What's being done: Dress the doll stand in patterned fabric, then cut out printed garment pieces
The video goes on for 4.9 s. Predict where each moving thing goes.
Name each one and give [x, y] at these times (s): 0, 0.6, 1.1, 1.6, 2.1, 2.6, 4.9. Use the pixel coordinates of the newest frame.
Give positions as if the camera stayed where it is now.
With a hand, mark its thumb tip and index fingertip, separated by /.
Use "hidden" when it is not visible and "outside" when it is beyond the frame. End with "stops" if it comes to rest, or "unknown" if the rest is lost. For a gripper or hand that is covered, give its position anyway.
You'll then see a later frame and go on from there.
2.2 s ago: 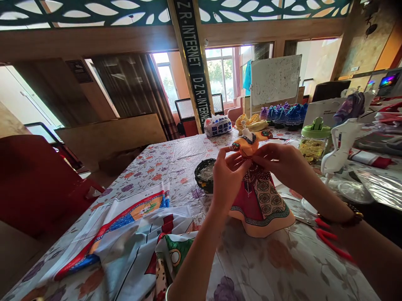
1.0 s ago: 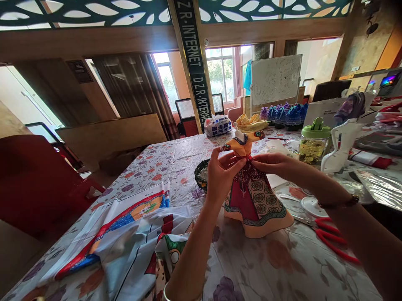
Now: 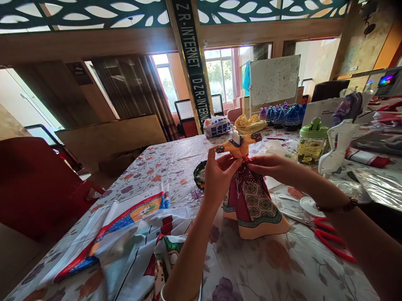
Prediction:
doll stand in orange and maroon patterned dress: [250, 188] [250, 188] [261, 190] [275, 192] [271, 187] [240, 198] [248, 191]
left hand: [244, 159]/[229, 149] [239, 159]/[229, 149] [267, 189]/[264, 167] [285, 192]/[276, 179] [290, 195]/[271, 182] [240, 148]/[211, 134] [228, 163]/[227, 156]
right hand: [247, 167]/[239, 169] [248, 176]/[236, 169] [271, 164]/[259, 147] [283, 128]/[278, 128] [260, 128]/[273, 128] [242, 123]/[239, 131] unknown

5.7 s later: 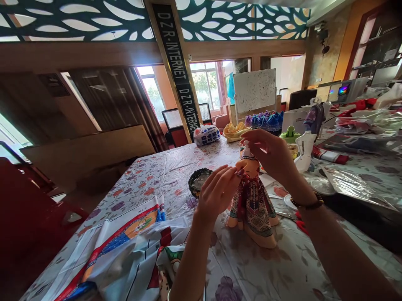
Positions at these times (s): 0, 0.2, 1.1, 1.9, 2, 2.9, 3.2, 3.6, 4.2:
left hand: [237, 181]/[244, 172] [237, 182]/[245, 175] [237, 183]/[244, 178] [238, 176]/[243, 176] [241, 176]/[243, 175] [245, 175]/[239, 175] [246, 175]/[231, 173] stops
right hand: [248, 144]/[242, 138] [257, 141]/[249, 135] [253, 176]/[250, 169] [251, 171]/[247, 170] [251, 172]/[247, 170] unknown

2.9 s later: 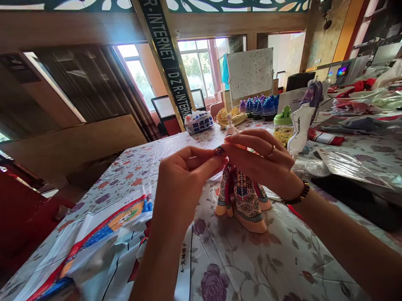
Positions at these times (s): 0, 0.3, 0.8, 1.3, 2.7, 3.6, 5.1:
left hand: [226, 155]/[220, 156] [227, 156]/[210, 154] [227, 157]/[209, 154] [227, 157]/[209, 153] [225, 155]/[208, 149] [221, 150]/[206, 150] [241, 156]/[240, 150]

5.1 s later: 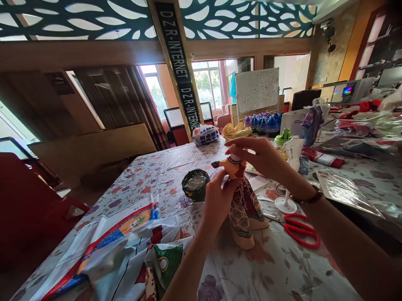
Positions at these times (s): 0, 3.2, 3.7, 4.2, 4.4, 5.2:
doll stand in orange and maroon patterned dress: [241, 199] [201, 208] [214, 209] [228, 209] [229, 211] [228, 207]
left hand: [240, 178]/[240, 173] [194, 168]/[192, 166] [206, 170]/[200, 164] [229, 185]/[230, 177] [227, 187]/[230, 181] [222, 186]/[222, 184]

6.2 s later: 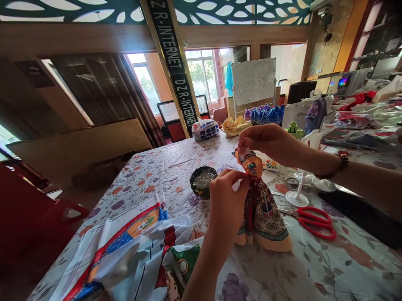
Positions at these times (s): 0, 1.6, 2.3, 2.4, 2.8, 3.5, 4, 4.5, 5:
doll stand in orange and maroon patterned dress: [258, 202] hidden [228, 135] [226, 139] [228, 147] stops
red-handled scissors: [310, 220] [310, 220] [310, 220] [310, 220] [310, 220] [310, 220] [310, 220] [307, 216] [314, 229]
left hand: [246, 179]/[252, 179] [211, 174]/[206, 171] [198, 178]/[196, 176] [195, 178]/[194, 177] [198, 178]/[198, 176] [210, 187]/[208, 186] [254, 218]/[247, 208] [300, 236]/[286, 208] [301, 253]/[293, 221]

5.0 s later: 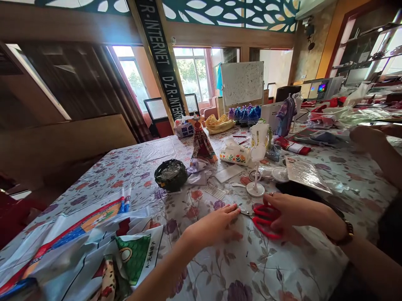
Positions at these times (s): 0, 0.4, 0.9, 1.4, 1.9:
left hand: [243, 239]/[244, 211] [225, 215]/[223, 197] [220, 215]/[224, 199] stops
right hand: [277, 225]/[271, 213] [280, 236]/[275, 220] [285, 170]/[282, 159] [252, 197]/[247, 198] [251, 185]/[250, 180]

